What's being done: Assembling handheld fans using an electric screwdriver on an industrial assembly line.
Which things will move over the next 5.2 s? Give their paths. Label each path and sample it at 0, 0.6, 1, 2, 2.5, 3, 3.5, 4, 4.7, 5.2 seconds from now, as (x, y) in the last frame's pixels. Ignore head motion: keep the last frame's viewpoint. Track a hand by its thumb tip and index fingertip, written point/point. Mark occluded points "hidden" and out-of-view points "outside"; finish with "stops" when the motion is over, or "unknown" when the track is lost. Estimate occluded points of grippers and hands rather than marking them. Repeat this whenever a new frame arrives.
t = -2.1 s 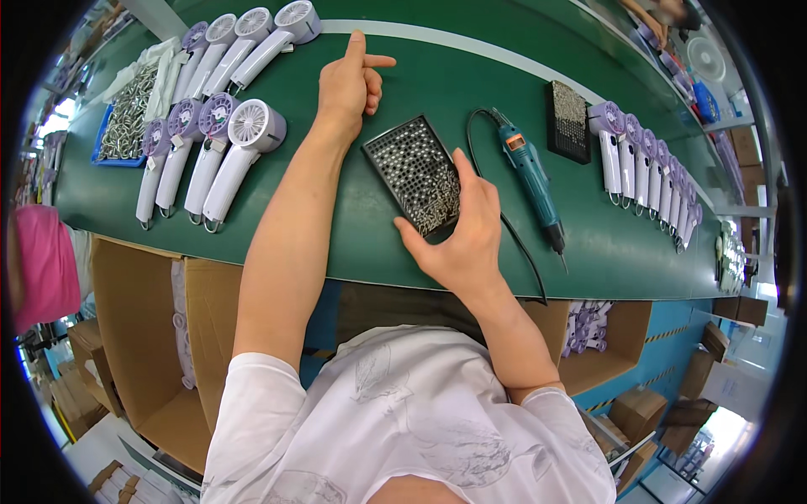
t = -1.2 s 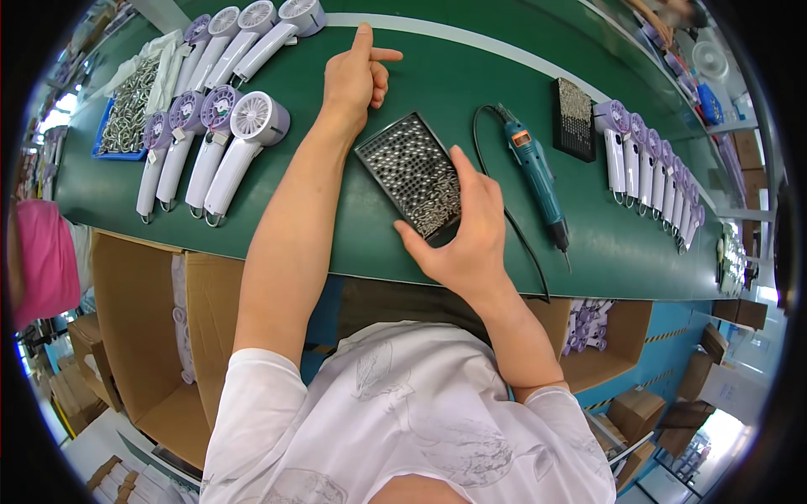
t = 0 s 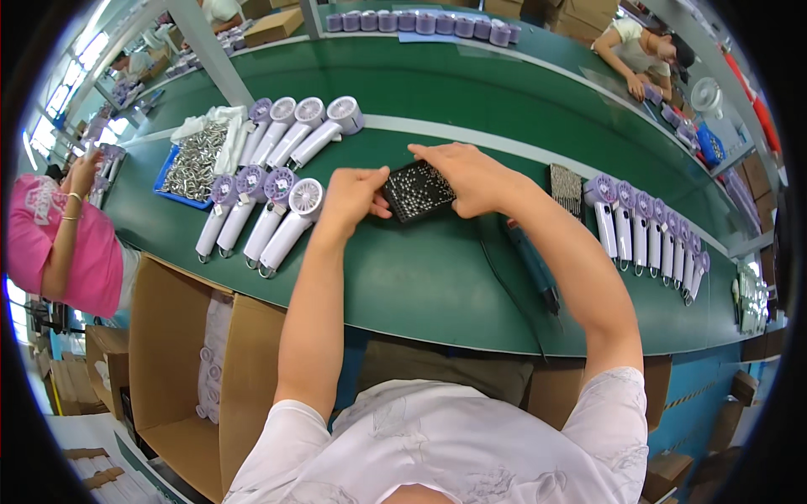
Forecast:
black screw tray: (417, 190) (431, 184) (460, 183) stops
teal electric screwdriver: (533, 265) (533, 265) (527, 241) (648, 288) (516, 284) (495, 292) (510, 282) (490, 307) (481, 198) (502, 207)
white and purple handheld fan: (291, 224) (291, 224) (291, 224) (293, 225) (414, 227) (421, 217) (434, 223) (408, 240) (392, 195) (411, 186)
left hand: (388, 168)/(392, 188) (405, 192)/(402, 200) (422, 198)/(418, 206) (299, 239)/(281, 232) (403, 237)/(429, 236) (446, 236)/(433, 230) (436, 248)/(453, 236) (412, 260)/(430, 219) (398, 192)/(407, 195) (424, 191)/(423, 188)
right hand: (458, 197)/(416, 148) (475, 178)/(441, 143) (522, 270)/(544, 234) (656, 289)/(644, 240) (469, 293)/(475, 264) (444, 305)/(474, 261) (458, 296)/(491, 254) (450, 311)/(488, 257) (483, 213)/(487, 185) (498, 222)/(509, 197)

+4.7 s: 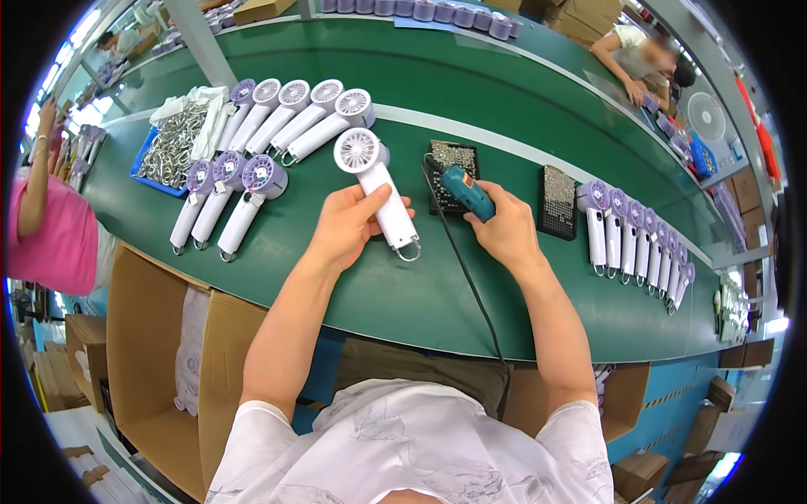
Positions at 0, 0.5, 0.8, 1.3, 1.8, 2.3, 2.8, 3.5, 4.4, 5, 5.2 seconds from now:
teal electric screwdriver: (473, 197) (494, 207) (530, 187) (573, 153) (607, 215) (573, 195) (564, 191) (556, 176) (571, 197) stops
white and purple handheld fan: (378, 189) (399, 180) (418, 173) (420, 179) (461, 197) (441, 198) stops
left hand: (385, 186)/(394, 189) (413, 185)/(411, 182) (436, 186)/(432, 184) (436, 195)/(434, 192) (471, 217)/(464, 212) (454, 214)/(449, 217) (453, 214)/(447, 218) (455, 214)/(445, 221) (461, 211)/(449, 219) (459, 212)/(445, 218) (455, 211)/(440, 213)
right hand: (473, 212)/(479, 183) (488, 222)/(502, 197) (505, 200)/(519, 190) (622, 159)/(560, 110) (622, 194)/(600, 186) (582, 172)/(563, 162) (559, 167)/(546, 162) (525, 153)/(521, 157) (612, 167)/(586, 162) (608, 168)/(584, 163) (606, 169)/(583, 163)

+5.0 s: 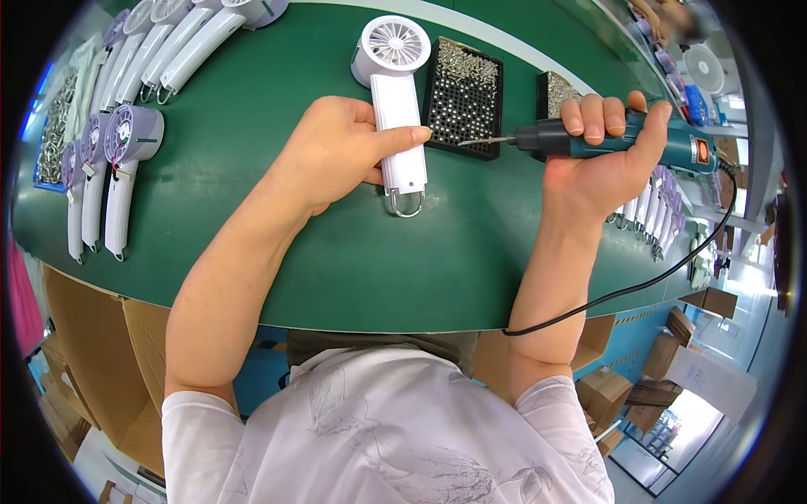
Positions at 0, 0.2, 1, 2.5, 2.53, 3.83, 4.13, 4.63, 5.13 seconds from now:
teal electric screwdriver: (612, 136) (615, 136) (618, 140) (635, 155) (636, 155) (650, 175) (646, 152) (589, 126) (583, 125)
white and purple handheld fan: (396, 111) (392, 106) (391, 92) (357, 89) (352, 94) (397, 234) (404, 229) stops
left hand: (425, 134)/(402, 140) (418, 132)/(394, 132) (414, 103)/(412, 100) (375, 126)/(342, 132) (370, 136)/(335, 138) (383, 221)/(433, 134) (387, 211)/(422, 136) (395, 215)/(421, 135) (394, 215)/(416, 132)
right hand: (670, 117)/(633, 94) (667, 117)/(630, 92) (661, 114)/(626, 95) (674, 135)/(645, 115) (676, 135)/(646, 115) (703, 157)/(669, 117) (714, 134)/(653, 66) (698, 107)/(609, 31) (660, 91)/(570, 23)

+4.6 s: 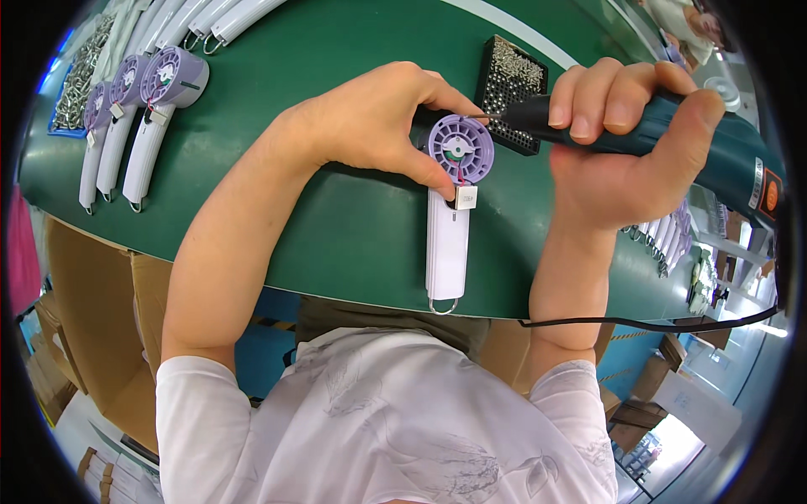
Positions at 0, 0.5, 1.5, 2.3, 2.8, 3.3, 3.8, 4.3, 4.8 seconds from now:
teal electric screwdriver: (641, 132) (637, 130) (614, 70) (485, 261) (533, 204) (698, 196) (650, 144) (643, 140) (647, 125)
white and purple handheld fan: (451, 210) (450, 211) (452, 207) (453, 174) (446, 160) (430, 54) (435, 69) stops
left hand: (442, 193)/(473, 122) (441, 193)/(468, 119) (448, 189)/(458, 116) (446, 172)/(453, 101) (453, 195)/(452, 213) (468, 102)/(448, 106) (467, 108)/(441, 116) stops
right hand: (722, 131)/(667, 63) (695, 115)/(639, 51) (554, 16)/(534, 29) (461, 279)/(501, 249) (483, 225)/(489, 212) (705, 171)/(668, 144) (660, 114)/(629, 90) (650, 108)/(617, 89) (633, 83)/(601, 73)

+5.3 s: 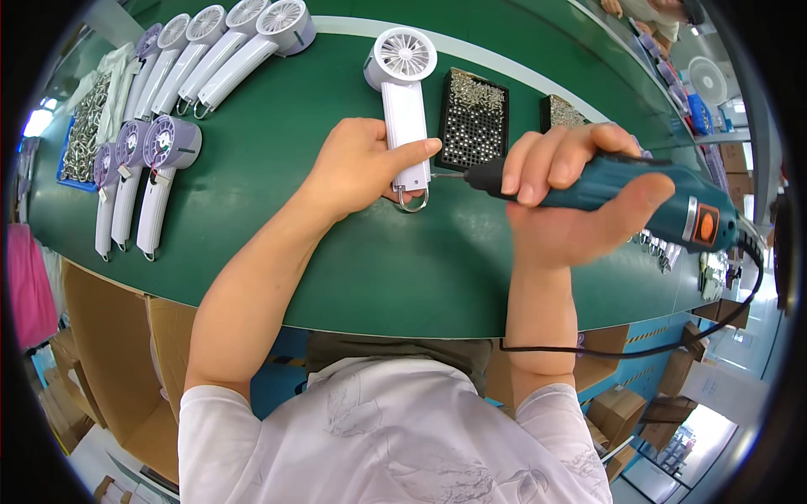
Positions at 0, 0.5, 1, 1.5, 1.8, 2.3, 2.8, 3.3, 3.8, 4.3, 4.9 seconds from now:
teal electric screwdriver: (603, 189) (582, 195) (565, 192) (583, 181) (587, 158) (455, 157) (449, 137) (431, 129) (446, 149) (650, 143) (596, 136)
white and purple handheld fan: (403, 113) (405, 116) (407, 115) (403, 119) (358, 189) (375, 241) (414, 246) (386, 244) (405, 245) (427, 252) (434, 250)
left hand: (439, 145)/(418, 159) (438, 145)/(421, 160) (439, 145)/(420, 164) (430, 150)/(409, 165) (362, 235)/(340, 213) (374, 283)/(362, 248) (383, 229)/(387, 139) (362, 224)/(379, 143) (378, 228)/(391, 148) (410, 241)/(432, 172) (419, 239)/(443, 174)
right hand: (677, 208)/(608, 127) (639, 199)/(569, 126) (585, 198)/(514, 149) (564, 158)/(543, 121) (538, 136)/(532, 136) (418, 186)/(429, 194) (427, 181)/(432, 203) (407, 191)/(411, 193) (429, 201)/(454, 205) (651, 110)/(610, 103) (593, 90)/(557, 92)

